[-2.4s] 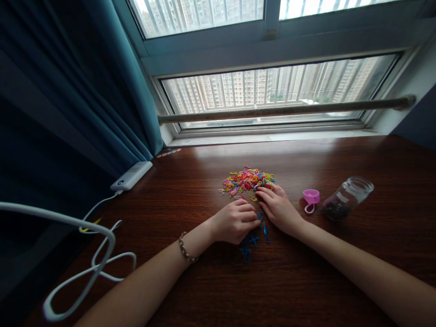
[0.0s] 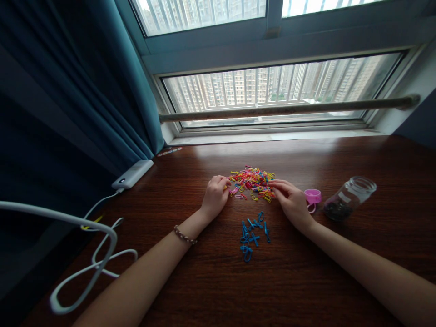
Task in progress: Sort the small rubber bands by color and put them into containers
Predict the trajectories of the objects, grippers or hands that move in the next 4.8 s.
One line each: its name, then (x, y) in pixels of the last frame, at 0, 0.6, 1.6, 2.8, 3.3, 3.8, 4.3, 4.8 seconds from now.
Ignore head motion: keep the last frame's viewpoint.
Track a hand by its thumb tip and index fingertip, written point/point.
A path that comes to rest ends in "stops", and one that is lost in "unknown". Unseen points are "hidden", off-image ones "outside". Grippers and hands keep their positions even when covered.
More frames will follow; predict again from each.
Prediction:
left hand: (228, 187)/(232, 186) (229, 185)/(232, 182) (246, 201)/(247, 195) (232, 185)/(235, 183) (232, 186)/(231, 187) (232, 189)/(238, 187) stops
right hand: (274, 188)/(268, 185) (260, 212)/(255, 213) (276, 187)/(270, 186) (275, 189)/(266, 183) (276, 187)/(270, 184) (274, 189)/(269, 189) (273, 186)/(275, 181) (263, 211)/(258, 210)

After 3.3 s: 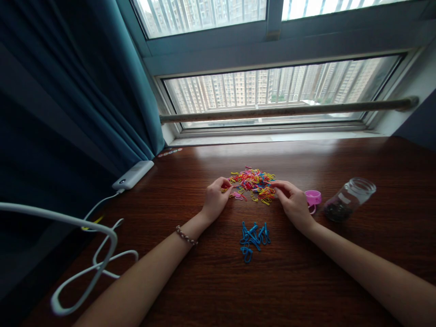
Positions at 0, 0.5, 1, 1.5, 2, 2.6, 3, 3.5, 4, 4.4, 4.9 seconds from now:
blue rubber band: hidden hidden hidden hidden (254, 203) (263, 217) stops
left hand: (233, 187)/(231, 187) (233, 190)/(238, 188) (235, 191)/(238, 186) (233, 188)/(236, 186) (251, 208)/(255, 203) (258, 213)/(261, 196) (258, 214)/(259, 193) (258, 214)/(259, 189) (254, 206)/(251, 190) (250, 199)/(245, 185) (249, 201)/(252, 192)
right hand: (277, 188)/(270, 185) (275, 190)/(270, 190) (274, 187)/(275, 182) (264, 212)/(258, 211) (280, 188)/(273, 183) (276, 192)/(267, 187) (275, 192)/(265, 187) (275, 192)/(263, 183) (274, 193)/(263, 181) (273, 194)/(263, 185) (279, 187)/(270, 181)

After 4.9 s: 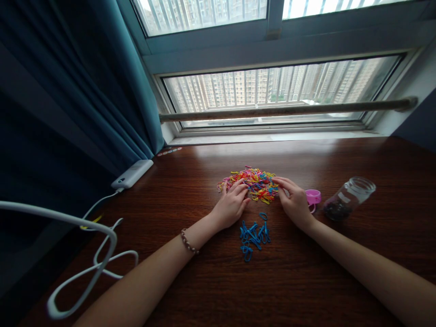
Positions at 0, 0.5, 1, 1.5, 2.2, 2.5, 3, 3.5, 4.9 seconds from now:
blue rubber band: hidden hidden (270, 185) (269, 186) (254, 227) (254, 231) hidden hidden hidden
blue rubber band: hidden hidden (235, 184) (234, 183) (236, 183) (242, 189) (256, 222) stops
left hand: (249, 200)/(252, 191) (239, 190)/(242, 189) (236, 186)/(235, 184) (236, 184)/(237, 183) (236, 184)/(235, 184) (241, 190)/(243, 190) (253, 211)/(258, 208) (250, 200)/(256, 191) (230, 185)/(231, 180)
right hand: (279, 187)/(270, 181) (276, 186)/(272, 183) (273, 190)/(270, 185) (273, 191)/(269, 186) (258, 225)/(250, 221) (257, 222)/(253, 227) (261, 199)/(257, 189) (273, 188)/(267, 186) (274, 189)/(270, 186)

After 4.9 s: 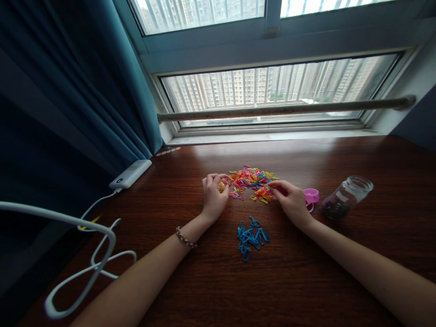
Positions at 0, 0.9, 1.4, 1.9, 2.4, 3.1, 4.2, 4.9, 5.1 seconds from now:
left hand: (228, 185)/(229, 179) (238, 192)/(238, 192) (235, 190)/(236, 189) (230, 188)/(234, 181) (227, 189)/(238, 185) (249, 208)/(255, 207) (245, 196)/(248, 186) (237, 193)/(235, 194) (240, 197)/(237, 195)
right hand: (273, 188)/(269, 185) (270, 191)/(264, 189) (278, 181)/(273, 181) (278, 181)/(273, 181) (277, 182)/(272, 182) (281, 179)/(276, 179) (273, 186)/(272, 187) (271, 189)/(265, 184) (278, 188)/(271, 185)

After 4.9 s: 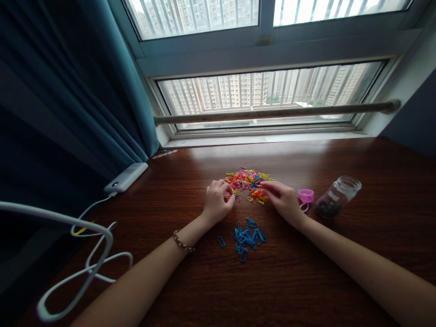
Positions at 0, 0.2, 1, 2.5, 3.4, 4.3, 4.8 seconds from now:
left hand: (234, 194)/(232, 195) (237, 198)/(234, 197) (241, 201)/(241, 206) (225, 186)/(226, 180) (218, 186)/(221, 182) (231, 188)/(231, 190) (233, 191)/(231, 193)

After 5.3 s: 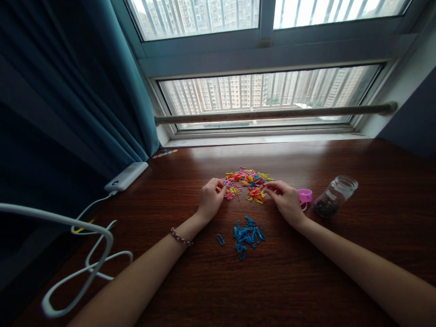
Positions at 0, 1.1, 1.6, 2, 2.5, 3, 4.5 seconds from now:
blue rubber band: (264, 187) (244, 234) (253, 254) stops
blue rubber band: hidden (228, 184) (255, 223) (254, 224) (254, 224) (254, 224) hidden
left hand: (226, 186)/(224, 190) (228, 186)/(230, 184) (256, 229)/(252, 230) (230, 190)/(235, 179) (224, 187)/(226, 181) (217, 184)/(218, 184) (249, 221)/(251, 221)
right hand: (267, 189)/(265, 187) (249, 230)/(242, 226) (272, 187)/(266, 184) (275, 190)/(271, 184) (272, 192)/(268, 187) (272, 188)/(269, 182) (273, 185)/(267, 185)

